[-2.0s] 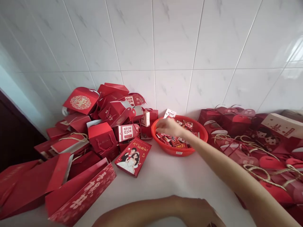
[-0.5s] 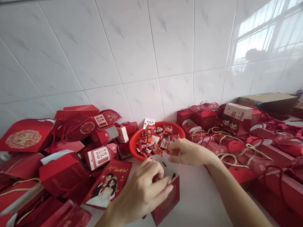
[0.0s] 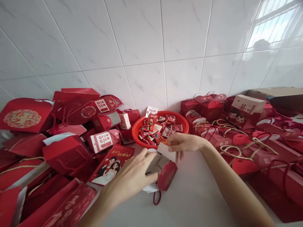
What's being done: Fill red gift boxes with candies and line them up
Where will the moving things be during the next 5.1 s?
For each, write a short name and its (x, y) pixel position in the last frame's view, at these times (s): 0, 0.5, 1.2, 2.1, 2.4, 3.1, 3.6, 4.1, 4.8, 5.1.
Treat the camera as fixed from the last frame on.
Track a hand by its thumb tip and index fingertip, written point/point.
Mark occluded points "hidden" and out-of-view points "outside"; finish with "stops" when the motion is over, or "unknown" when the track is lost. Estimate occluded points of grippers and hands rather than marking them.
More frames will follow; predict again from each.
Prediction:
red gift box with cord handles and gold emblem: (161, 175) (160, 184) (166, 179) (165, 174) stops
handful of red wrapped candies: hidden hidden hidden hidden (171, 118) (183, 116) (187, 120) (185, 122) (182, 121) (181, 123)
left hand: (158, 170)/(159, 161) (162, 181)/(157, 164) (172, 168)/(166, 153) (173, 125)/(176, 122) (177, 120)/(172, 123) (177, 116)/(179, 109) (174, 129)/(174, 127) (167, 125)/(165, 126) (168, 123)/(162, 125) (168, 117)/(160, 122)
right hand: (166, 155)/(174, 149) (174, 162)/(177, 161) (170, 170)/(169, 160) (177, 132)/(178, 134) (185, 117)/(184, 120) (186, 110)/(187, 115) (188, 114)/(188, 115) (185, 116)/(186, 117) (182, 116)/(183, 118) (181, 116)/(181, 118)

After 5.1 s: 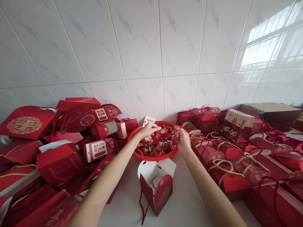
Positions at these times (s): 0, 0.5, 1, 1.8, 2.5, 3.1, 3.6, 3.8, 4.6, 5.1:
red gift box with cord handles and gold emblem: (157, 188) (157, 188) (157, 188) (157, 188) (157, 188) (157, 188) (157, 188) (157, 188) (162, 195) (159, 189)
handful of red wrapped candies: (176, 134) (172, 137) (166, 138) (174, 136) (173, 137) (174, 136) (169, 144) (165, 150) (160, 162) (154, 191)
red and yellow wrapped candy: hidden hidden hidden hidden (162, 140) (162, 133) (153, 168) hidden hidden hidden
right hand: (175, 128)/(175, 129) (169, 130)/(169, 131) (163, 131)/(162, 132) (167, 134)/(171, 133) (167, 131)/(169, 132) (168, 129)/(170, 130) (163, 148)/(163, 140) (158, 158)/(158, 150) (150, 156)/(153, 156) (160, 163)/(159, 159)

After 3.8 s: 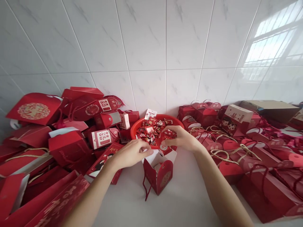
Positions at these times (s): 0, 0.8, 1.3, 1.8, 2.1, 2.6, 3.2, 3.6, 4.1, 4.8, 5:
red gift box with cord handles and gold emblem: (159, 173) (163, 178) (161, 172) (158, 178) (156, 184) (154, 184) (156, 182) (157, 182) (158, 181) (156, 177) (158, 176)
handful of red wrapped candies: (168, 138) (163, 148) (157, 173) (157, 173) hidden hidden hidden hidden hidden hidden hidden
left hand: (154, 150)/(152, 153) (150, 173)/(159, 157) (147, 169)/(158, 151) (149, 176)/(157, 157) (147, 179)/(156, 162) (150, 176)/(148, 169) (151, 166)/(151, 165) (156, 175)/(154, 170) (155, 177)/(158, 165) (154, 173)/(158, 160) (156, 171)/(160, 161)
right hand: (162, 144)/(161, 138) (155, 142)/(157, 143) (163, 150)/(162, 146) (165, 168)/(163, 161) (159, 181)/(157, 172) (166, 201)/(164, 188) (161, 179)/(163, 172) (163, 174)/(166, 166) (168, 165)/(163, 166) unknown

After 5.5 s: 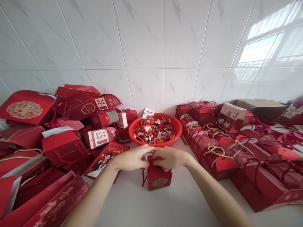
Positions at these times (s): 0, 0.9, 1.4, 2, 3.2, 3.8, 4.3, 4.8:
red gift box with cord handles and gold emblem: (159, 175) (158, 167) (157, 168) (152, 175) (148, 175) (148, 176) (145, 175) (152, 163)
left hand: (149, 165)/(159, 152) (159, 149)/(163, 132) (151, 144)/(155, 131) (159, 154)/(158, 157) (157, 163)/(159, 161) (157, 159)/(161, 157) (154, 153)/(156, 152) (150, 140)/(152, 131)
right hand: (157, 164)/(158, 169) (157, 151)/(153, 146) (157, 147)/(158, 147) (166, 122)/(166, 125) (192, 115)/(190, 113) (189, 117)/(187, 118) (148, 167)/(157, 162) (159, 130)/(165, 139)

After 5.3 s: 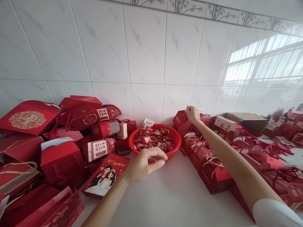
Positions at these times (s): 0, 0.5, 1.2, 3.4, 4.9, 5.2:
red gift box with cord handles and gold emblem: (183, 122) (184, 124) (188, 127) stops
red gift box with bride and groom picture: (107, 177) (107, 177) (107, 177) hidden (145, 192) (147, 189)
left hand: (165, 161)/(167, 163) (163, 162)/(165, 164) (164, 165)/(166, 167) (131, 145)/(133, 144) (155, 165)/(156, 161) (156, 167)/(155, 164)
right hand: (187, 107)/(186, 112) (188, 108)/(186, 112) (188, 114)/(187, 116) unknown

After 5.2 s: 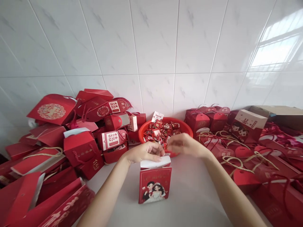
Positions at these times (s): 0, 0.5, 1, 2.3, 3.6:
handful of red wrapped candies: hidden hidden (175, 127) (181, 128) (178, 126)
left hand: (164, 162)/(163, 158) (163, 139)/(164, 141) (165, 131)/(169, 126) unknown
right hand: (169, 149)/(169, 151) (171, 135)/(171, 133) (176, 130)/(175, 128) (180, 123)/(179, 124) (175, 124)/(177, 125)

